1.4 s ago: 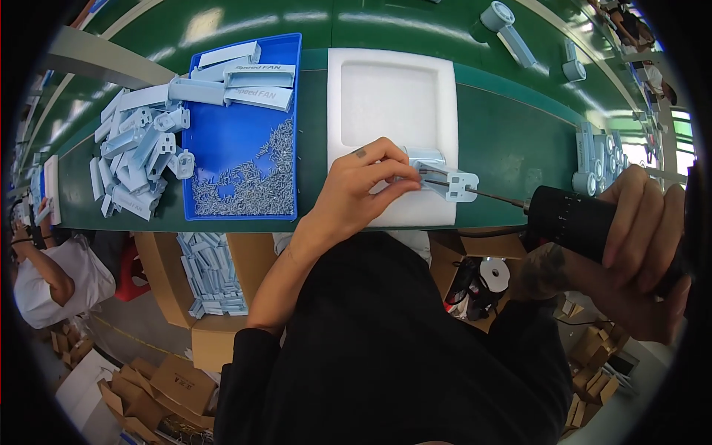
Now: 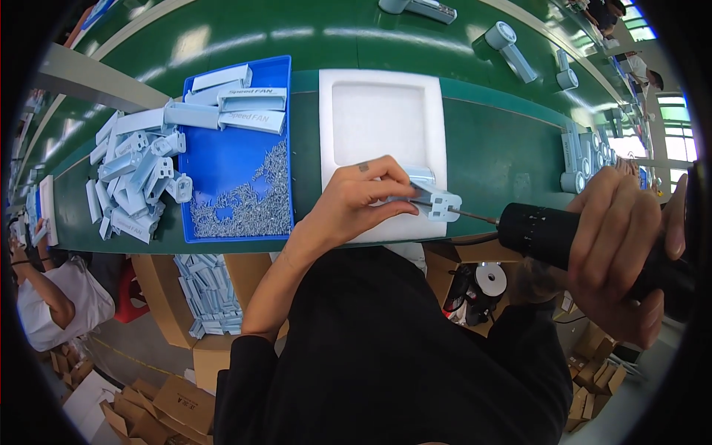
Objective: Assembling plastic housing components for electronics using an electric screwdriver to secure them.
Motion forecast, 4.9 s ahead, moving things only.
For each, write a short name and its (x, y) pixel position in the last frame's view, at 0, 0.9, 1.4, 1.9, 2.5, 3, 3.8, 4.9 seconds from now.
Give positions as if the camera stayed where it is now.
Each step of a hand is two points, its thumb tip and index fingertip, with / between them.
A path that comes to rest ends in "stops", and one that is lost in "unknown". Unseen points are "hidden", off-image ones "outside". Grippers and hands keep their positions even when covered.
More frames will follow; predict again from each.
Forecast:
black electric screwdriver: (562, 239) (547, 206) (554, 218) (549, 224) (547, 213) (538, 202) (603, 242) (600, 238)
light blue plastic fan housing: (424, 196) (415, 182) (413, 187) (418, 188) (416, 184) (419, 176) (452, 221) (468, 189)
left hand: (408, 214)/(414, 196) (408, 204)/(403, 170) (404, 198)/(408, 180) (405, 198)/(414, 186) (406, 203)/(409, 172) (408, 201)/(410, 172) (400, 194)/(401, 173) (273, 195)/(268, 195)
right hand: (634, 323)/(663, 225) (642, 295)/(654, 190) (645, 298)/(658, 201) (638, 309)/(656, 210) (640, 308)/(658, 199) (629, 276)/(644, 181) (654, 273)/(667, 198) (637, 288)/(657, 209)

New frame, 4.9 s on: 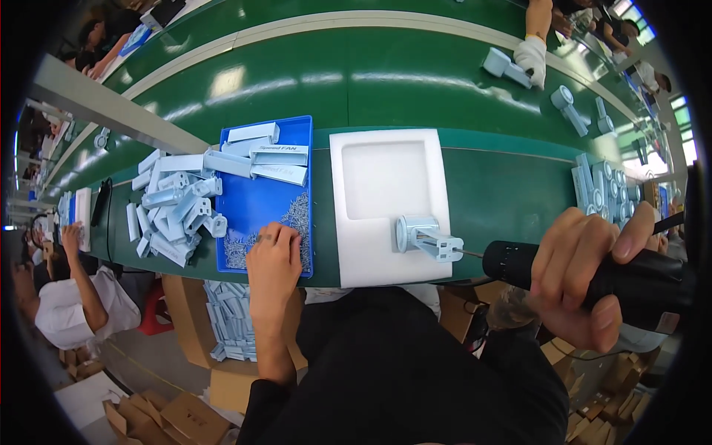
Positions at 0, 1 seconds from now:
black electric screwdriver: (556, 273) (532, 255)
light blue plastic fan housing: (426, 238) (396, 230)
left hand: (293, 237)/(289, 237) (391, 244)/(403, 235)
right hand: (597, 318)/(626, 235) (644, 303)/(636, 210)

